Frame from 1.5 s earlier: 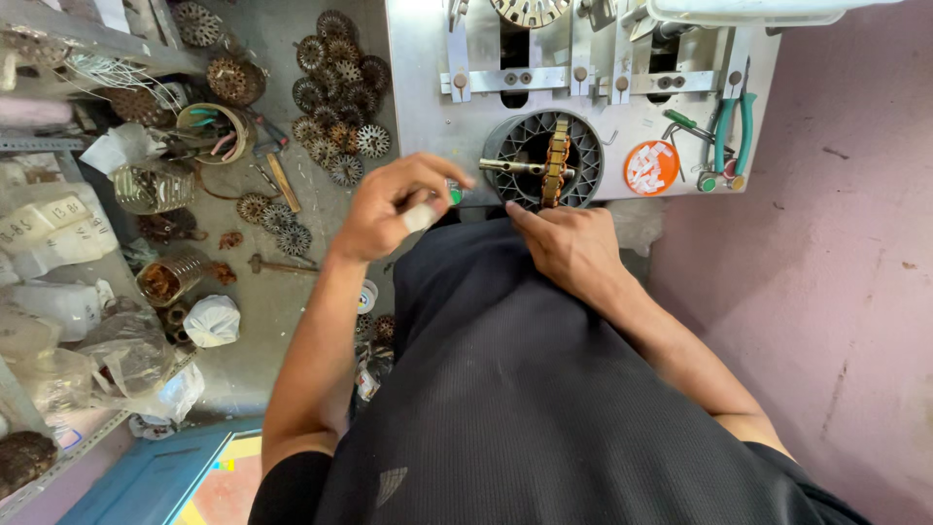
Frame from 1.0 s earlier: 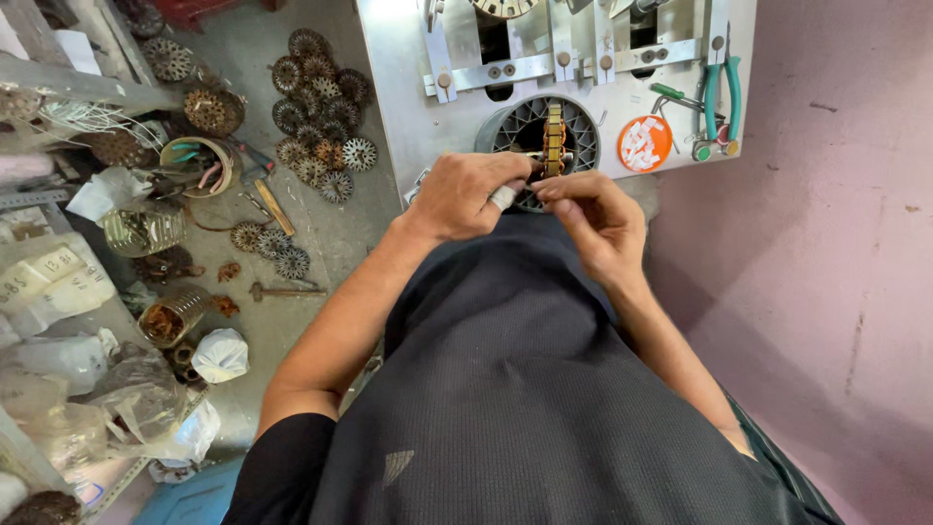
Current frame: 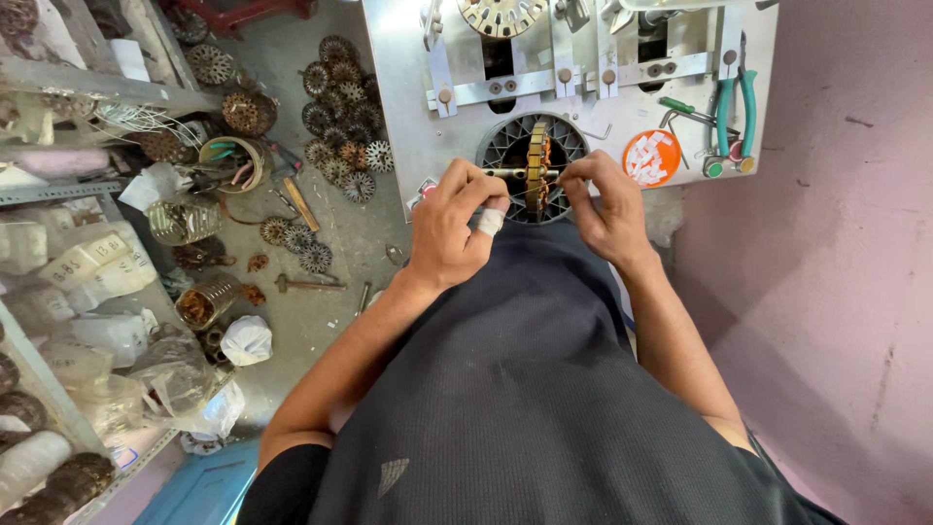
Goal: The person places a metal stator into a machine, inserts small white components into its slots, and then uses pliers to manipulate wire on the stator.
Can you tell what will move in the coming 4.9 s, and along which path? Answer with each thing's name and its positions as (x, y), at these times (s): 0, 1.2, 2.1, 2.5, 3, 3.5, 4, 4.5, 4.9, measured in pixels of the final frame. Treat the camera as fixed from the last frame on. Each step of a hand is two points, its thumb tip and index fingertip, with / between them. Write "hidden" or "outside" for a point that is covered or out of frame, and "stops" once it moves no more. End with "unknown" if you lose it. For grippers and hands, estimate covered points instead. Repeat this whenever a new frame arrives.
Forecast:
copper-wound metal stator with shaft: (538, 169) (526, 161) stops
left hand: (497, 203)/(500, 200) (531, 207)/(546, 191) (563, 186)/(568, 178) (532, 208)/(539, 196) (529, 199)/(526, 191) stops
right hand: (570, 179)/(569, 177) (615, 178)/(626, 172) (631, 198)/(640, 185) (609, 179)/(622, 171) (605, 163)/(619, 157) (566, 203)/(561, 201) (549, 192)/(552, 188) stops

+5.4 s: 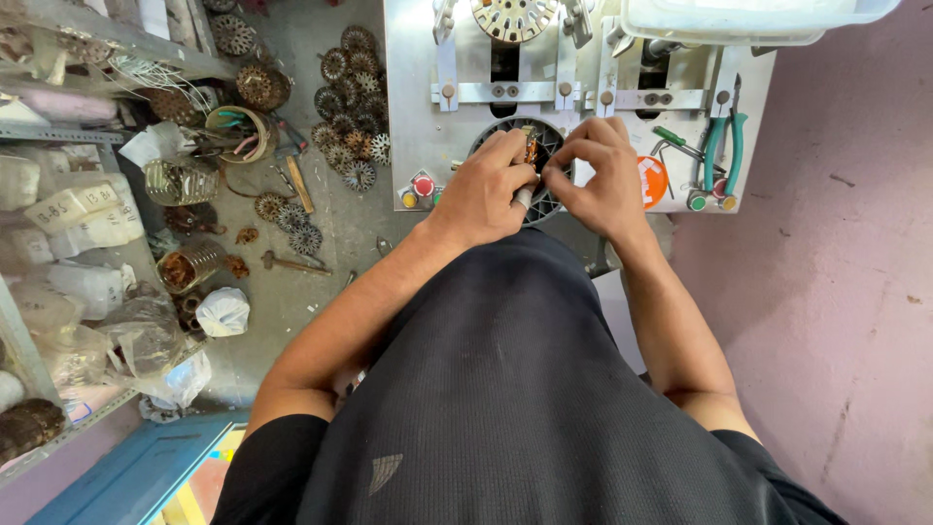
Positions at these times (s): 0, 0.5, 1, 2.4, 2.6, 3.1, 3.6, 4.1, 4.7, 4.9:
copper-wound metal stator with shaft: (528, 152) (531, 156) (535, 159) (533, 195) (533, 180) (532, 176) (525, 179) (531, 179) (534, 209) (529, 209)
teal-handled pliers: (727, 137) (727, 137) (727, 137) (727, 137) (727, 137) (727, 137) (727, 137) (721, 126) (709, 227) (630, 295)
left hand: (525, 192)/(526, 187) (522, 196)/(528, 188) (531, 193)/(534, 186) (559, 164)/(561, 157) (540, 193)/(547, 167) (498, 165)/(493, 171) (495, 183)/(508, 151) (471, 171)/(472, 168) (553, 193)/(547, 168) (540, 193)/(546, 181)
right hand: (551, 188)/(553, 181) (550, 198)/(550, 190) (554, 193)/(556, 190) (560, 188)/(558, 179) (560, 173)/(562, 161) (546, 183)/(554, 175) (659, 161)/(675, 156) (701, 149)/(718, 147) (705, 223)/(694, 225) (614, 298)/(611, 303)

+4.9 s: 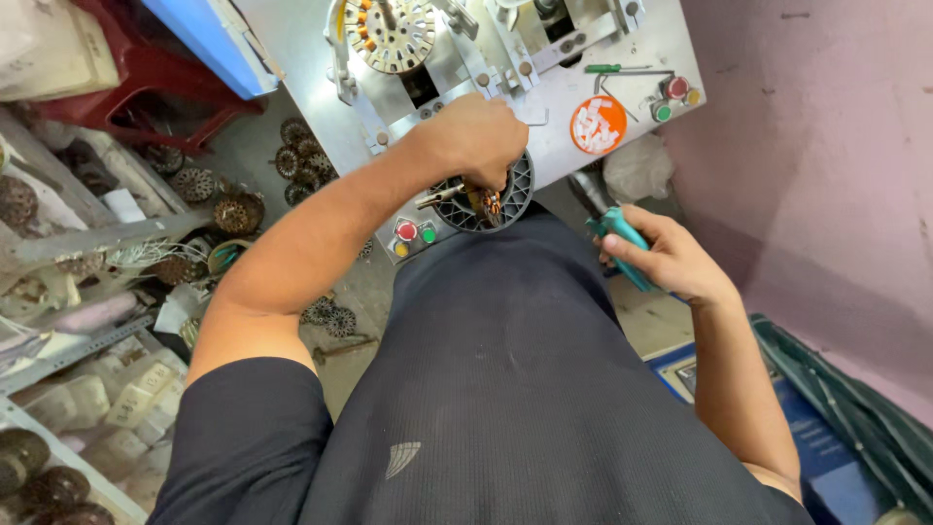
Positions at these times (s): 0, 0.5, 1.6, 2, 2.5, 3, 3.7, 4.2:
copper-wound metal stator with shaft: (485, 198) (479, 185) (484, 178) (482, 176) (479, 175) (484, 180) (453, 179) (429, 172)
teal-handled pliers: (614, 229) (537, 227) (525, 207) (525, 209) (523, 204) (529, 204) (636, 71) (597, 48)
left hand: (487, 180)/(488, 166) (494, 164)/(491, 165) (503, 154)/(499, 149) (505, 143)/(501, 144) (505, 137)/(494, 139) (508, 141)/(498, 137) (421, 147)/(428, 145) (409, 183)/(406, 177)
right hand: (603, 239)/(604, 244) (529, 242)/(538, 246) (522, 223)/(547, 236) (526, 221)/(532, 239) (520, 217)/(530, 237) (523, 216)/(529, 238) (627, 98)/(646, 86) (590, 45)/(601, 31)

